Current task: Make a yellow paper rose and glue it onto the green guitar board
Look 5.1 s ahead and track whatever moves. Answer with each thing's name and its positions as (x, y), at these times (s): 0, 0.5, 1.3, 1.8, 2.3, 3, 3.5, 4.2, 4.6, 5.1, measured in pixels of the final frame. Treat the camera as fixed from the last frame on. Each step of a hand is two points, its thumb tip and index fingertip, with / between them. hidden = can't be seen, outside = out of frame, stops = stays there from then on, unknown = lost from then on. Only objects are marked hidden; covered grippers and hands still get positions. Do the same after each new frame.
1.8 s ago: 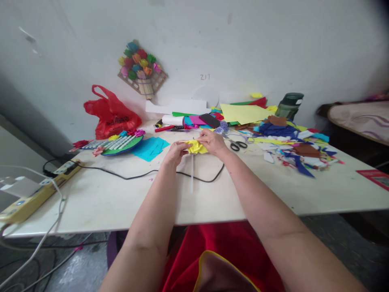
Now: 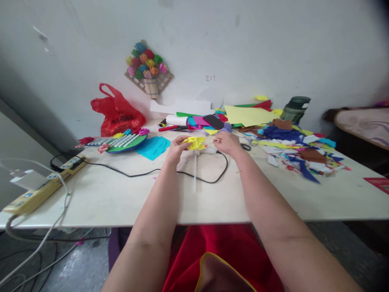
left hand: (191, 144)/(189, 139) (195, 145)/(193, 141) (197, 147)/(198, 141) (197, 147)/(200, 140) (197, 147)/(200, 141) (197, 143)/(195, 135) (198, 148)/(197, 137) (194, 144)/(192, 135) (198, 146)/(197, 137) (198, 142)/(198, 147)
right hand: (216, 141)/(215, 143) (206, 141)/(213, 145) (206, 143)/(211, 147) (206, 142)/(210, 147) (207, 142)/(209, 145) (208, 136)/(212, 142) (208, 135)/(208, 137) (208, 138)/(208, 143) (208, 138)/(209, 139) (204, 140)/(206, 143)

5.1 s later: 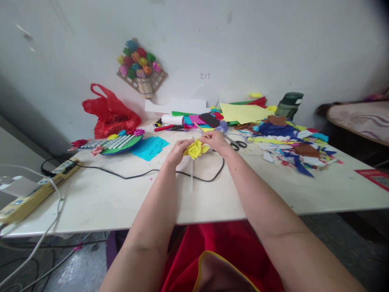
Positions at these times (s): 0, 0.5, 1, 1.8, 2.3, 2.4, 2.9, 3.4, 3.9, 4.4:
thin wooden stick: (202, 131) (194, 132) (198, 136) (198, 139) hidden hidden hidden hidden hidden hidden
right hand: (199, 139)/(201, 141) (196, 139)/(200, 144) (200, 137)/(200, 143) (199, 141)/(193, 140) (198, 143)/(192, 141) (198, 143)/(191, 141) (198, 143)/(191, 140) (197, 143)/(191, 140) (195, 141)/(191, 141) (196, 141)/(193, 143)

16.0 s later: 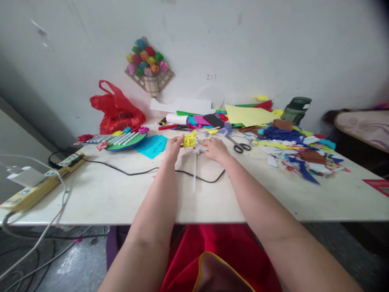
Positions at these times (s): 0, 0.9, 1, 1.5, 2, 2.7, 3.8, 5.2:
white hot glue gun with long glue stick: (198, 149) (212, 142) (214, 141) (221, 133) (216, 133) (214, 134) (211, 134) (215, 130)
thin wooden stick: (205, 134) (203, 131) (204, 131) hidden hidden hidden hidden (196, 130)
right hand: (207, 149)/(203, 143) (214, 146)/(215, 147) (216, 146)/(217, 146) (219, 144)/(220, 144) (213, 143)/(216, 142) (212, 144)/(212, 139) (209, 142)/(211, 137) (210, 140)/(211, 140)

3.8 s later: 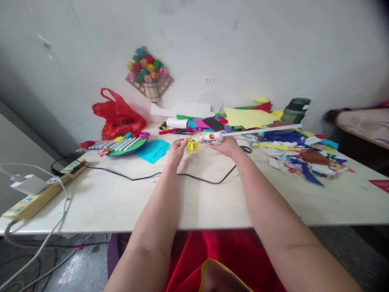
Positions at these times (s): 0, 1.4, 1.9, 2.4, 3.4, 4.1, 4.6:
yellow paper rose: (193, 146) (186, 144) (183, 143) (190, 145) (193, 150) stops
white hot glue gun with long glue stick: (211, 138) (214, 133) (209, 146) (199, 151) (197, 160) stops
thin wooden stick: hidden (196, 134) (200, 131) (204, 138) (203, 143) (204, 147) (205, 146)
left hand: (187, 138)/(190, 141) (182, 137)/(185, 139) (178, 137)/(179, 140) (185, 140)/(187, 143) (190, 143)/(190, 147) (191, 143)/(191, 148) (195, 152)/(194, 145)
right hand: (209, 146)/(211, 140) (209, 144)/(211, 143) (213, 152)/(211, 147) (206, 155)/(201, 147) (203, 146)/(200, 142) (203, 148)/(196, 145) (204, 148)/(196, 144)

